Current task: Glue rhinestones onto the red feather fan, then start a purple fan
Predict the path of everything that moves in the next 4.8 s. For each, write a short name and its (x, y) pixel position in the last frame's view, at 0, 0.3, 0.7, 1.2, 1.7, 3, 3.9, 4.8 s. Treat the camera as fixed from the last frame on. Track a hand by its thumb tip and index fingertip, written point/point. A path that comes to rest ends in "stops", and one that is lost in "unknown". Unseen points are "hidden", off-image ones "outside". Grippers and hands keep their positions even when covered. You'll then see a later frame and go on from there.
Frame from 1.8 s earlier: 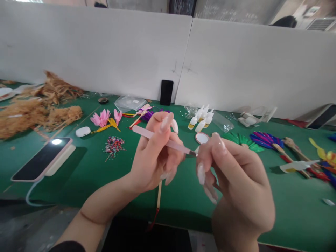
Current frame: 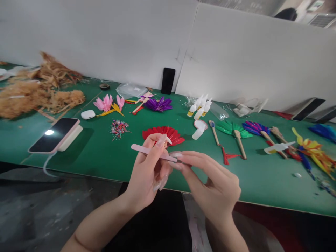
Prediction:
pink tweezers: (156, 154) (153, 155) (154, 153) (157, 150) (165, 153) hidden hidden (191, 144)
white glue bottle with yellow label: (198, 133) (198, 133) (198, 133) (198, 133) (198, 133) (205, 93) (226, 96) (234, 124)
left hand: (164, 138)/(165, 144) (167, 142)/(165, 146) (168, 139)/(168, 144) (163, 136)/(167, 142) (172, 147)/(167, 156) (165, 138)/(165, 137) (173, 140)/(176, 137) (189, 140)/(191, 140)
right hand: (181, 162)/(176, 163) (180, 164)/(175, 164) (181, 162)/(176, 165) (197, 155)/(198, 147) (193, 135)/(200, 134) (211, 100)/(216, 91) (250, 87)/(243, 77) (303, 83)/(220, 88)

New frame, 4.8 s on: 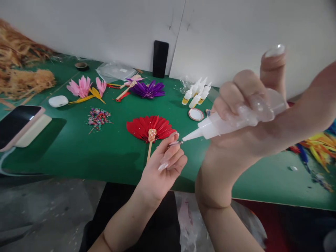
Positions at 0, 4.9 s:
pink tweezers: (175, 143) (146, 131)
left hand: (173, 138)/(173, 140) (151, 120)/(151, 126)

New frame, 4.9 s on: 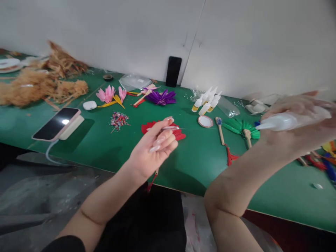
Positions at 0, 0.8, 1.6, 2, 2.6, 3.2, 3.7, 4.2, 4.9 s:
pink tweezers: (167, 128) (174, 76) (218, 86) (204, 93) (204, 99) (203, 98) (194, 88) (203, 102) (217, 126)
white glue bottle with yellow label: hidden (226, 169) (200, 143) (199, 144) (206, 145) (212, 144) (316, 163) (242, 167) (243, 173)
left hand: (170, 121)/(172, 124) (187, 73)/(187, 78) (226, 87)/(234, 91) (214, 95)/(218, 101) (217, 99)/(222, 103) (217, 98)/(218, 103) (207, 89)/(210, 95) (221, 100)/(226, 103) (228, 120)/(251, 141)

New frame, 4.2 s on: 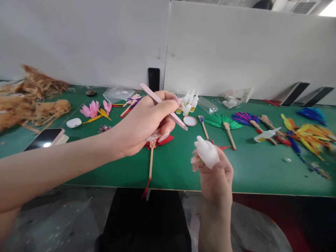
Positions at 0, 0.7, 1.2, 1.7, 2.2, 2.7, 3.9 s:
pink tweezers: (164, 107) (174, 123) (176, 124) (174, 124) (168, 104) (154, 100) (153, 145)
white glue bottle with yellow label: (207, 153) (207, 157) (206, 158) (206, 157) (205, 158) (210, 160) (199, 108)
left hand: (178, 104)/(178, 106) (185, 118)/(189, 130) (189, 117)/(184, 137) (187, 118)/(185, 134) (195, 102)/(202, 109) (183, 98)/(188, 99) (155, 143)/(153, 140)
right hand: (219, 160)/(208, 146) (215, 166)/(205, 149) (214, 167)/(203, 150) (212, 165)/(203, 149) (213, 168)/(202, 151) (220, 168)/(213, 155) (205, 90)/(180, 107)

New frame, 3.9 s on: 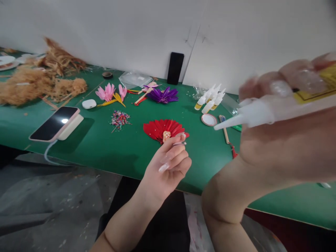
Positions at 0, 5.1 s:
pink tweezers: (177, 143) (115, 47)
white glue bottle with yellow label: (286, 105) (236, 150)
left hand: (179, 140)/(180, 139) (143, 67)/(138, 69)
right hand: (314, 74)/(243, 100) (254, 146)/(237, 147)

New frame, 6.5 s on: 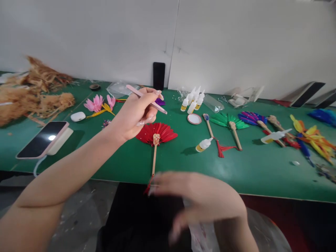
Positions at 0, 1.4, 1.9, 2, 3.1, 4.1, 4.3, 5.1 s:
pink tweezers: (147, 99) (161, 118) (161, 118) (161, 119) (159, 118) (161, 118) (161, 119) (115, 81)
left hand: (160, 96)/(160, 101) (165, 119)/(164, 120) (166, 119)/(165, 121) (167, 119)/(165, 121) (166, 117)/(163, 120) (169, 114)/(170, 115) (169, 114)/(170, 116) (121, 64)/(133, 89)
right hand: (180, 219)/(162, 176) (166, 136)/(168, 129) (162, 138)/(168, 127) (161, 138)/(167, 127) (159, 140)/(164, 130) (167, 131)/(167, 128) (167, 128)/(165, 130) (151, 92)/(143, 96)

